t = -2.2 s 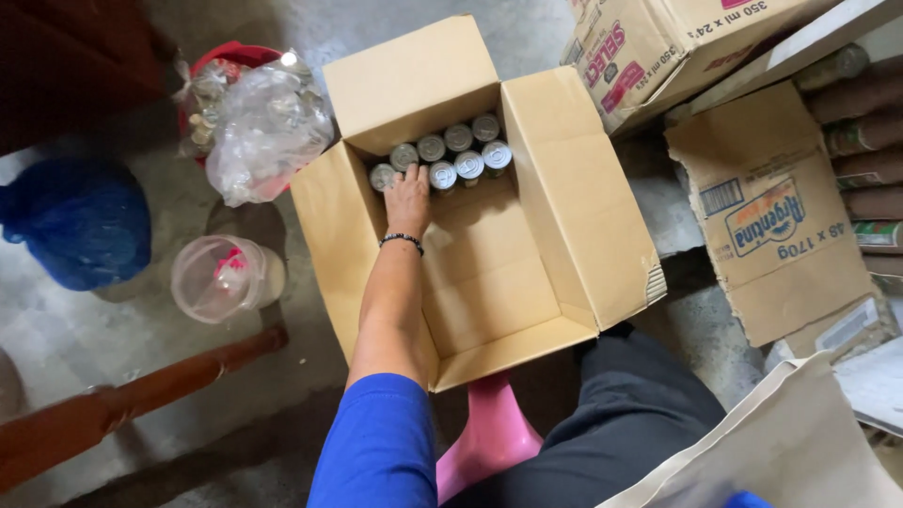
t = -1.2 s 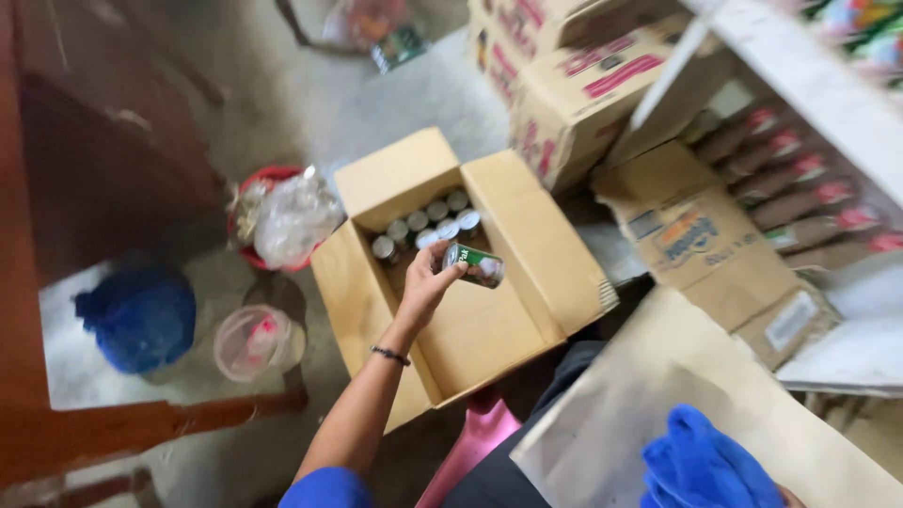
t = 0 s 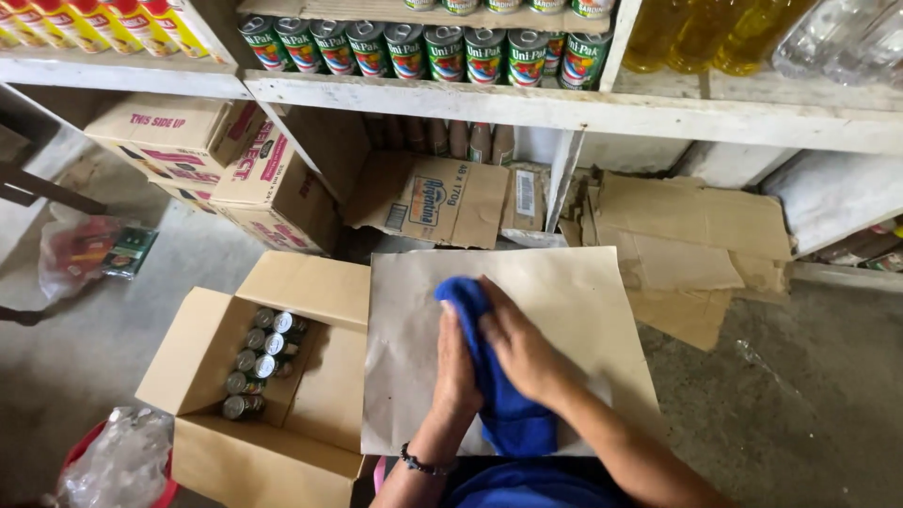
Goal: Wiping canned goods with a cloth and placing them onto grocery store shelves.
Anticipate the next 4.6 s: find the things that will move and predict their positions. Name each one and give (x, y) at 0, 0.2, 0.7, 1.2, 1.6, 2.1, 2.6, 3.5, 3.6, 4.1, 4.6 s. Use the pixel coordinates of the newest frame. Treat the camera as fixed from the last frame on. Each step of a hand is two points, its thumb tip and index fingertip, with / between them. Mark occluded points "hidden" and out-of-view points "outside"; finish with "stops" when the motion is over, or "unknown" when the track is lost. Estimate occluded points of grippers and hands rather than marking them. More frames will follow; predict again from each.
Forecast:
green Uni-Pak sardine can: (462, 323) (480, 322) (466, 312) (502, 330) (507, 335) (474, 318) (499, 340) (510, 334) (514, 338) (455, 301) (481, 328)
blue cloth: (497, 370) (518, 365) (510, 353) (525, 359) (538, 365) (508, 367) (526, 366) (522, 382) (523, 383) (495, 356) (516, 365)
left hand: (449, 313)/(469, 303) (486, 312)/(501, 304) (475, 291)/(486, 293) (476, 301)/(500, 296) (466, 295)/(502, 302) (450, 303)/(486, 307) (466, 307)/(505, 308) (489, 331)/(508, 304) (498, 335)/(513, 307) (435, 302)/(477, 299) (445, 303)/(489, 300)
right hand: (483, 318)/(471, 279) (519, 295)/(490, 282) (485, 369)/(494, 300) (526, 305)/(504, 288) (533, 284)/(516, 288) (505, 317)/(491, 275) (530, 295)/(500, 296) (535, 303)/(488, 296) (537, 303)/(488, 295) (483, 355)/(481, 301) (517, 299)/(484, 299)

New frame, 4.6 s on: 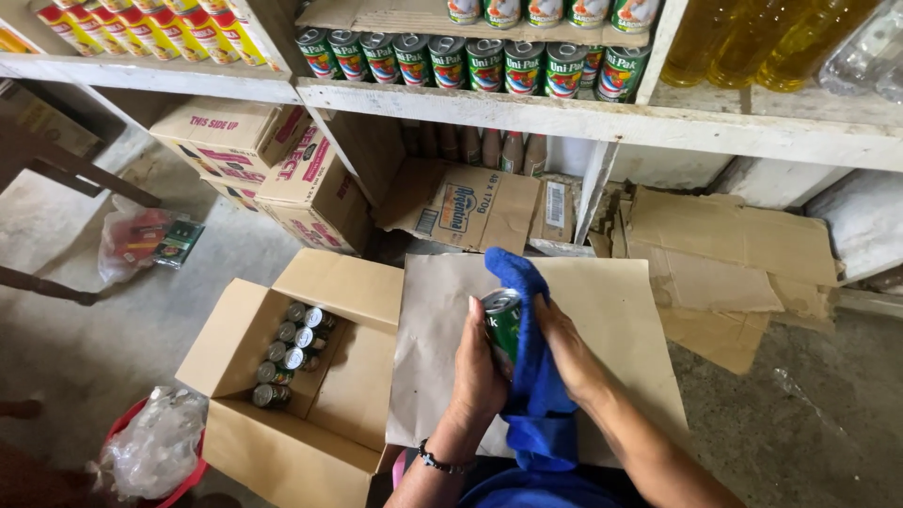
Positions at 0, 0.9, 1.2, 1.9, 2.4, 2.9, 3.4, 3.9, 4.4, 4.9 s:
green Uni-Pak sardine can: (504, 329) (466, 301) (478, 300) (488, 312) (494, 320) (496, 324) (491, 324) (485, 325) (481, 311) (471, 307)
blue cloth: (538, 367) (509, 352) (513, 354) (509, 353) (528, 359) (528, 357) (511, 353) (529, 376) (534, 354) (525, 358)
left hand: (470, 303)/(513, 302) (464, 300)/(481, 292) (466, 303)/(492, 287) (461, 293)/(488, 284) (472, 301)/(504, 286) (486, 296)/(505, 289) (489, 312)/(503, 298) (441, 291)/(487, 297) (445, 289)/(472, 291) (432, 285)/(470, 288)
right hand: (540, 302)/(508, 301) (497, 342)/(493, 298) (510, 326)/(500, 290) (499, 338)/(495, 291) (531, 305)/(496, 297) (510, 300)/(500, 279) (504, 336)/(484, 292) (536, 324)/(505, 317) (553, 324)/(536, 282) (525, 358)/(509, 314)

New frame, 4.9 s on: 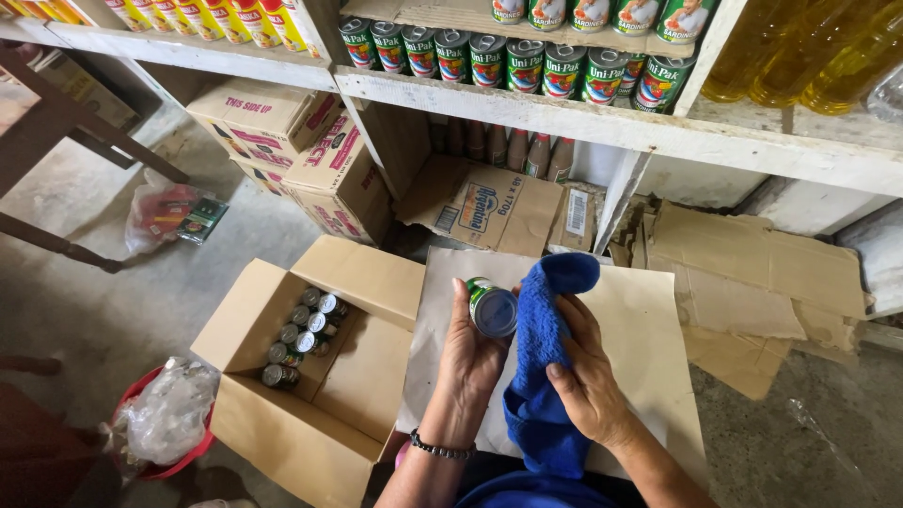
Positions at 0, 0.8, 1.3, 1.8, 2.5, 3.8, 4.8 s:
green Uni-Pak sardine can: (491, 308) (484, 304) (489, 310) (486, 307) (488, 309) (524, 333) (528, 332)
blue cloth: (545, 364) (532, 358) (538, 368) (538, 365) (535, 367) (565, 376) (545, 400)
left hand: (454, 283)/(491, 289) (484, 290)/(491, 292) (491, 297)/(474, 290) (484, 295)/(475, 297) (486, 296)/(477, 298) (536, 353)/(528, 304) (531, 332)/(524, 301)
right hand: (545, 365)/(532, 318) (523, 365)/(505, 350) (537, 352)/(533, 332) (513, 384)/(507, 359) (520, 376)/(516, 353) (588, 346)/(575, 324) (544, 367)/(537, 357)

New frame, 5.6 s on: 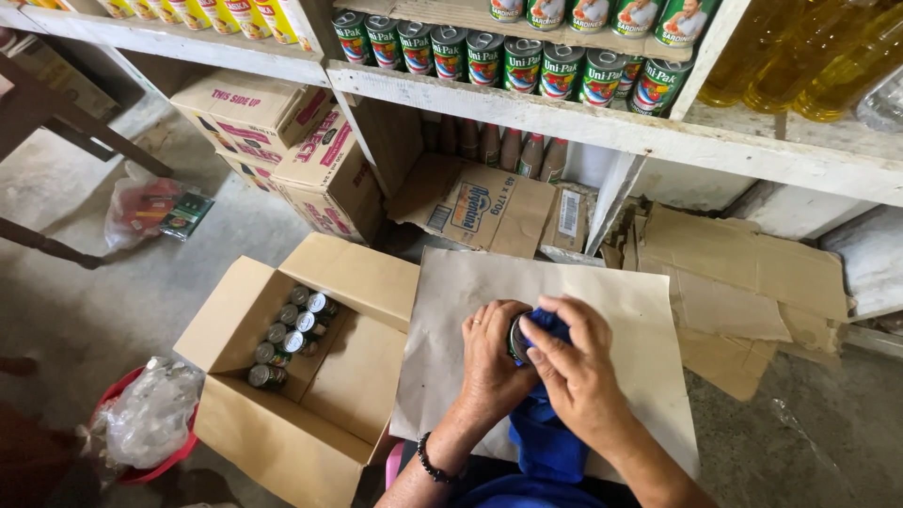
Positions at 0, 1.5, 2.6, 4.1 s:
blue cloth: (545, 409) (547, 404) (542, 396) (546, 389)
left hand: (541, 352)/(531, 312) (536, 344)/(521, 311) (521, 345)/(513, 300) (478, 293)/(511, 305)
right hand: (530, 353)/(521, 325) (538, 341)/(533, 318) (543, 308)/(510, 273) (537, 283)/(537, 246)

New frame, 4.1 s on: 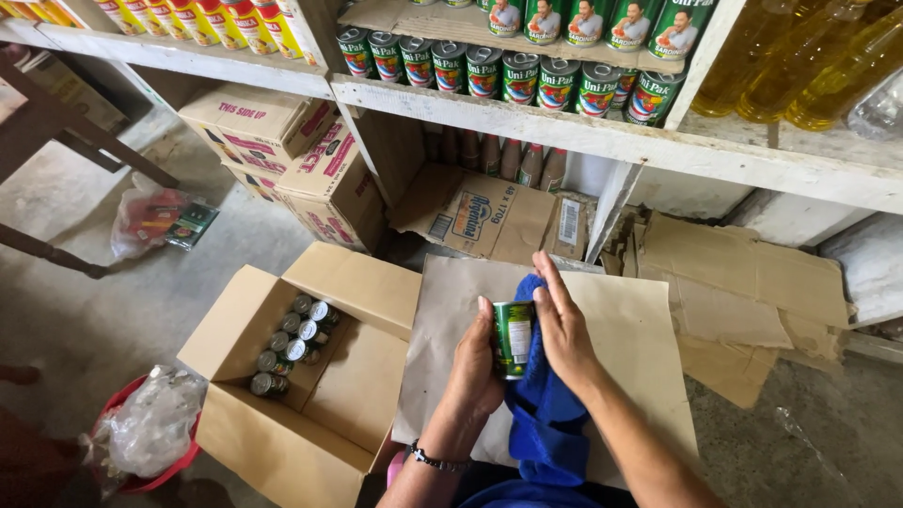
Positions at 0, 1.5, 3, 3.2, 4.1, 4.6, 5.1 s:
green Uni-Pak sardine can: (512, 340) (485, 317) (503, 295) (520, 283) (474, 88) outside outside
blue cloth: (546, 395) (535, 402) (539, 370) stops
left hand: (479, 301)/(512, 313) (458, 293)/(492, 298) (487, 276)/(506, 274) (498, 284)/(525, 276) (501, 151)/(480, 116) (477, 32)/outside (471, 10)/outside
right hand: (536, 291)/(537, 254) (510, 344)/(510, 295) (520, 322)/(511, 285) (545, 309)/(531, 282) (471, 127)/(483, 89) (467, 23)/outside (480, 17)/outside

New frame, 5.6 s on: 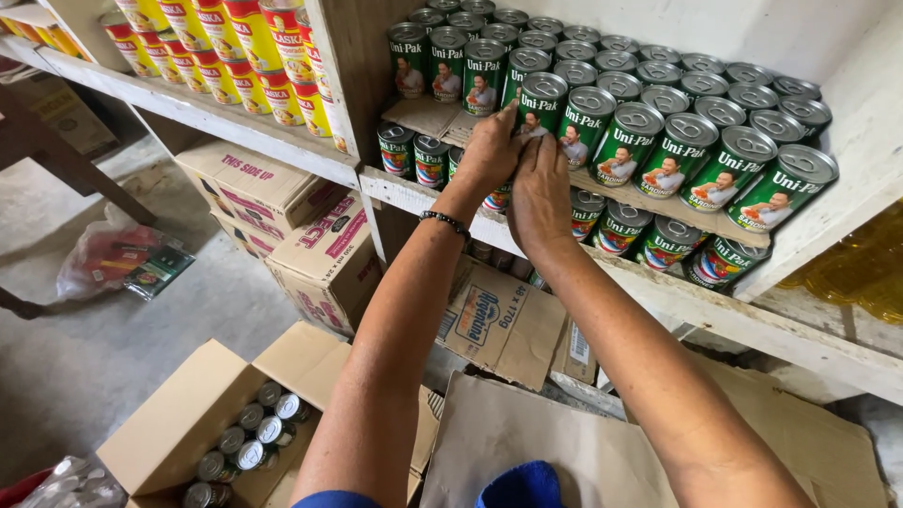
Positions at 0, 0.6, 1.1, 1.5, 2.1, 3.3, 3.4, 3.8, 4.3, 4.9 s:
blue cloth: (521, 488) (521, 488) outside outside outside outside outside hidden hidden (560, 496)
green Uni-Pak sardine can: (254, 456) (254, 456) (254, 456) (254, 456) (254, 456) (254, 456) (254, 456) (254, 456) (234, 432) (249, 449)
left hand: (531, 136)/(519, 103) (499, 186)/(485, 140) outside outside outside (273, 452)/(270, 454) (273, 450)/(269, 452) (258, 439)/(223, 426) (244, 440)/(235, 427) (268, 457)/(238, 436)
right hand: (527, 171)/(532, 137) (532, 222)/(522, 182) (511, 506)/(505, 483) outside outside (586, 500)/(578, 477) (589, 494)/(581, 471) (572, 444)/(563, 425) (558, 456)/(548, 434) (566, 477)/(557, 456)

